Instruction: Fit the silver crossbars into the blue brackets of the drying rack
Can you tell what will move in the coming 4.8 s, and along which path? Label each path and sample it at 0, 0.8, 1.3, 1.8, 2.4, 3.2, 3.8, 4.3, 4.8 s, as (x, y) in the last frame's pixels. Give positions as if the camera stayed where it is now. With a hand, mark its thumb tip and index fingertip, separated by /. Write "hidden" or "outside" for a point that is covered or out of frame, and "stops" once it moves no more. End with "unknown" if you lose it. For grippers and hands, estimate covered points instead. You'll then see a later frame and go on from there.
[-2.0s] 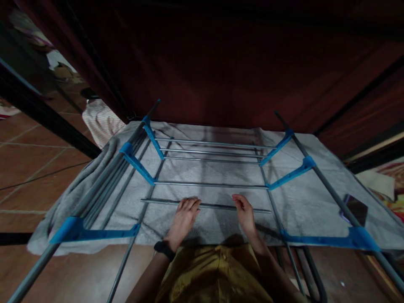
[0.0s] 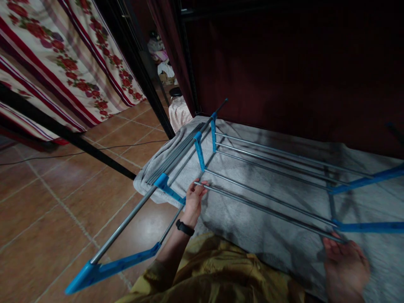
silver metal crossbar: (256, 206) (257, 203) (250, 195) (228, 181) (205, 158) (297, 148) (246, 199) (243, 200) (253, 205)
left hand: (204, 184)/(199, 181) (214, 182)/(213, 179) (235, 184)/(232, 178) (244, 189)/(241, 182) (253, 196)/(249, 186) (227, 196)/(230, 193) (209, 199)/(218, 194) (212, 194)/(215, 191) (204, 188)/(206, 186)

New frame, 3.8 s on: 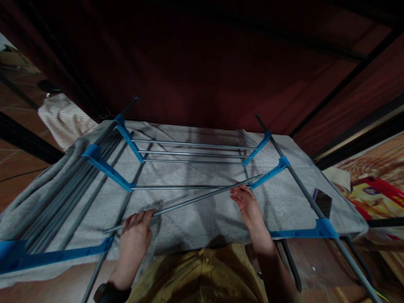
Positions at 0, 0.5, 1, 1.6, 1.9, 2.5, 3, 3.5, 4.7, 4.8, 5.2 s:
silver metal crossbar: (188, 202) (185, 205) (195, 204) (200, 206) (201, 205) (193, 206) (189, 206) stops
left hand: (142, 226)/(155, 213) (146, 218)/(151, 211) (133, 216)/(136, 211) (129, 211)/(119, 210) (128, 210)/(118, 210) (127, 208)/(125, 211) (132, 210)/(127, 214) stops
right hand: (238, 191)/(239, 187) (251, 190)/(254, 191) (254, 197)/(263, 193) (255, 201)/(260, 195) unknown

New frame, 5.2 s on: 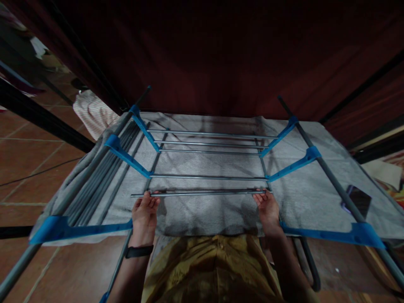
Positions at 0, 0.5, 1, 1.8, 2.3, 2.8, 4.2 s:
silver metal crossbar: (203, 194) (204, 194) (205, 194) (201, 189) (180, 185) (139, 178) (221, 109)
left hand: (150, 193)/(146, 199) (138, 195)/(145, 193) (136, 195)/(138, 191) (173, 188)/(173, 186) (186, 188)/(182, 184) (192, 191)/(188, 185) (176, 196)/(179, 194)
right hand: (265, 191)/(264, 191) (267, 191)/(266, 192) (267, 192)/(271, 189) (268, 197)/(269, 192) (257, 194)/(255, 191) (238, 200)/(235, 199) (228, 196)/(224, 196)

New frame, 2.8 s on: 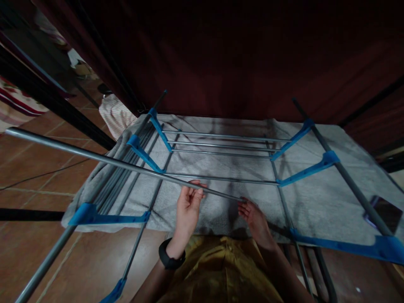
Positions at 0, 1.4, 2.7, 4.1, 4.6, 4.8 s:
silver metal crossbar: (155, 174) (233, 111) (210, 193) (217, 194) stops
left hand: (203, 190)/(200, 184) (187, 194)/(190, 192) (170, 200)/(178, 194) (157, 190)/(153, 189) stops
right hand: (248, 202)/(244, 201) (237, 198)/(234, 197) (273, 191)/(274, 191) (275, 196)/(275, 196) (273, 198)/(277, 198) (273, 198)/(279, 195)

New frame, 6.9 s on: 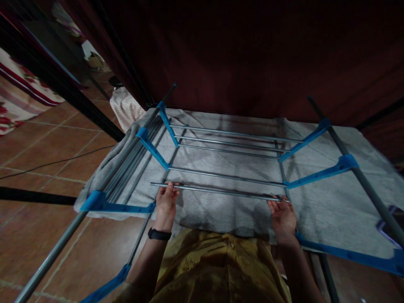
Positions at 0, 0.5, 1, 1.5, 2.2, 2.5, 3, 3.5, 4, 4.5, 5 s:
silver metal crossbar: (219, 192) (219, 191) (220, 191) (220, 191) (215, 190) (210, 190) (196, 191) (181, 185) (166, 179) (152, 169) (136, 137)
left hand: (173, 182)/(171, 186) (185, 185)/(182, 188) (193, 188)/(188, 188) (200, 191)/(195, 188) (207, 191)/(202, 187) (211, 192)/(207, 188) (221, 196)/(218, 192) (214, 190)/(213, 187) (210, 189)/(207, 182) (216, 193)/(212, 185) (223, 199)/(219, 193)
right hand: (282, 199)/(284, 200) (280, 199)/(281, 198) (278, 198)/(277, 197) (277, 198)/(276, 198) (278, 199)/(278, 199) (275, 200)/(275, 199) (269, 199)/(269, 200) (264, 197)/(267, 198) (257, 200)/(258, 197) (243, 202)/(239, 203) (229, 206)/(226, 206)

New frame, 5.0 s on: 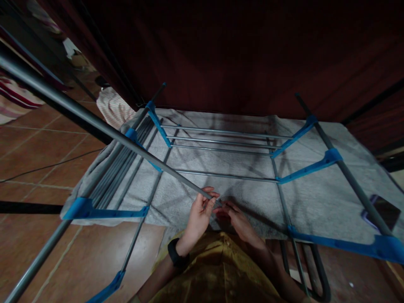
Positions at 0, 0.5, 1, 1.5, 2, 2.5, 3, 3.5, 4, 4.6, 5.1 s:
silver metal crossbar: (123, 140) (123, 117) (160, 102) (240, 108) (248, 183) (227, 180) (217, 187) (214, 190) stops
left hand: (216, 199)/(213, 193) (218, 200)/(216, 195) (212, 198)/(212, 190) (190, 192)/(193, 193) (179, 195)/(187, 191) (168, 196)/(176, 191) (165, 198)/(174, 192) (164, 197)/(173, 192) (160, 191)/(164, 188) (157, 186)/(151, 181) (148, 186)/(146, 184)
right hand: (223, 205)/(220, 205) (218, 206)/(215, 206) (217, 207)/(213, 204) (236, 194)/(232, 193) (251, 190)/(249, 187) (255, 189)/(254, 185) (260, 190)/(262, 188) (273, 188)/(273, 187) (279, 191)/(286, 188) stops

